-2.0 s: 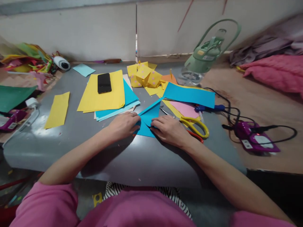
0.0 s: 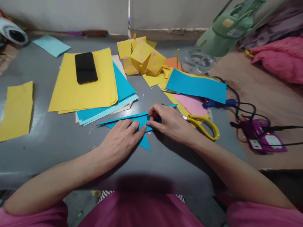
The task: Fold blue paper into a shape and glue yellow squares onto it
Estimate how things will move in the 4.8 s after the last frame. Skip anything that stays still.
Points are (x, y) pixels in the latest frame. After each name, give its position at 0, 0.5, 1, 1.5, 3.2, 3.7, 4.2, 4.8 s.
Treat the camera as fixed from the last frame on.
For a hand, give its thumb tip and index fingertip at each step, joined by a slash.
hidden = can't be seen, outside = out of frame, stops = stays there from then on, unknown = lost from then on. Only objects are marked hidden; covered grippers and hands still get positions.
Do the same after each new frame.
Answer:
left hand: (137, 133)/(144, 125) (137, 133)/(143, 125) (135, 132)/(142, 125) (134, 132)/(143, 125) (133, 134)/(142, 125) (136, 129)/(142, 122) (134, 145)/(131, 136) (122, 129)/(130, 125)
right hand: (148, 121)/(150, 117) (147, 118)/(150, 119) (152, 131)/(147, 128) (154, 133)/(148, 130) (155, 135)/(149, 135) (156, 139)/(156, 135) (147, 135)/(145, 131) (150, 148)/(143, 144)

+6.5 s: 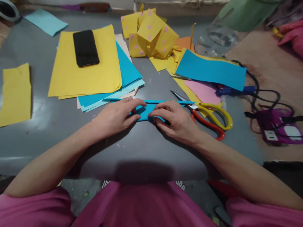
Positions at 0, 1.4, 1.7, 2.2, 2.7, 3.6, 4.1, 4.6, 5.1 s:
left hand: (138, 114)/(143, 107) (143, 117)/(145, 115) (145, 119)/(146, 115) (146, 118)/(145, 115) (146, 119)/(143, 116) (146, 127)/(148, 119) (138, 120)/(143, 117) (137, 120)/(144, 118) (143, 120)/(143, 116)
right hand: (155, 118)/(147, 116) (155, 120)/(148, 117) (157, 120)/(150, 118) (157, 119)/(152, 120) (158, 119)/(152, 121) (159, 120)/(147, 121) (162, 119)/(147, 119) (158, 119)/(150, 113) (157, 117)/(149, 112)

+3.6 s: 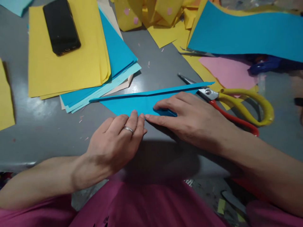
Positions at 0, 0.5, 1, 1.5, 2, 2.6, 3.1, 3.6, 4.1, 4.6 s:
left hand: (142, 128)/(145, 117) (133, 119)/(140, 113) (133, 118)/(141, 114) (140, 118)/(141, 112) (139, 116)/(136, 117) (139, 132)/(144, 119) (122, 120)/(117, 125) (140, 103)/(142, 84) (140, 105)/(143, 86) (137, 118)/(131, 105)
right hand: (161, 118)/(146, 118) (164, 116)/(146, 116) (159, 116)/(150, 109) (157, 114)/(148, 107) (160, 116)/(148, 117) (161, 119)/(148, 116) (163, 109)/(151, 107) (155, 105)/(147, 91) (156, 106)/(145, 91) (156, 110)/(144, 109)

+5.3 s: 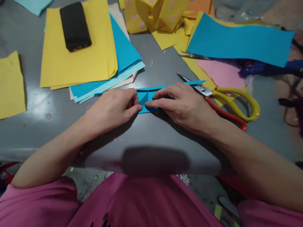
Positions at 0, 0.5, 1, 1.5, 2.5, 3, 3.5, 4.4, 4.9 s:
folded blue paper triangle: (146, 100) (146, 100) (145, 98) (142, 100) (148, 97) (149, 100) (150, 100) (150, 99) (152, 96)
left hand: (139, 105)/(134, 106) (136, 106)/(134, 105) (141, 108)/(136, 100) (130, 111)/(130, 100) (141, 92)/(141, 84) (146, 112)/(140, 106) (140, 105)/(142, 92) (143, 104)/(143, 95) (146, 107)/(147, 103)
right hand: (158, 104)/(146, 104) (156, 107)/(145, 110) (156, 111)/(145, 113) (156, 111)/(146, 112) (156, 101)/(156, 93) (157, 106)/(161, 106) (156, 101)/(159, 100) (157, 98)/(153, 90) (156, 96)/(160, 92)

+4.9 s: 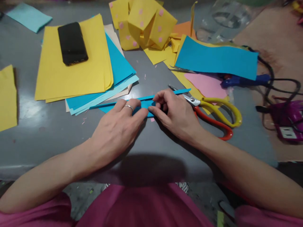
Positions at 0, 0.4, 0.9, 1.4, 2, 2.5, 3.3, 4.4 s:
folded blue paper triangle: (146, 107) (145, 107) (141, 107) (144, 108) (149, 108) (136, 111) (136, 110) (143, 110)
left hand: (141, 117)/(142, 113) (140, 125)/(148, 115) (140, 127)/(148, 116) (137, 127)/(147, 117) (138, 115)/(138, 113) (130, 113)/(126, 118) (129, 110)/(126, 113) (138, 120)/(133, 116)
right hand: (150, 106)/(153, 102) (150, 106)/(152, 104) (149, 109)/(145, 108) (164, 112)/(153, 110) (166, 120)/(158, 112) (141, 114)/(139, 103) (143, 112)/(137, 107) (151, 117)/(145, 116)

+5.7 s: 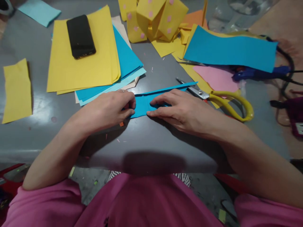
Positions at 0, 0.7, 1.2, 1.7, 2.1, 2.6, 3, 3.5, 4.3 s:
left hand: (133, 109)/(131, 111) (132, 114)/(135, 109) (133, 111)/(135, 109) (131, 111)/(135, 107) (131, 109)/(135, 106) (132, 109)/(134, 105) (158, 140)/(142, 111) (163, 142)/(141, 112) (167, 144)/(151, 108)
right hand: (155, 115)/(147, 116) (155, 116)/(147, 114) (155, 117)/(143, 113) (154, 119)/(144, 113) (157, 119)/(144, 110) (154, 121)/(144, 113) (154, 118)/(146, 113) (153, 119)/(144, 113) (158, 104)/(150, 100)

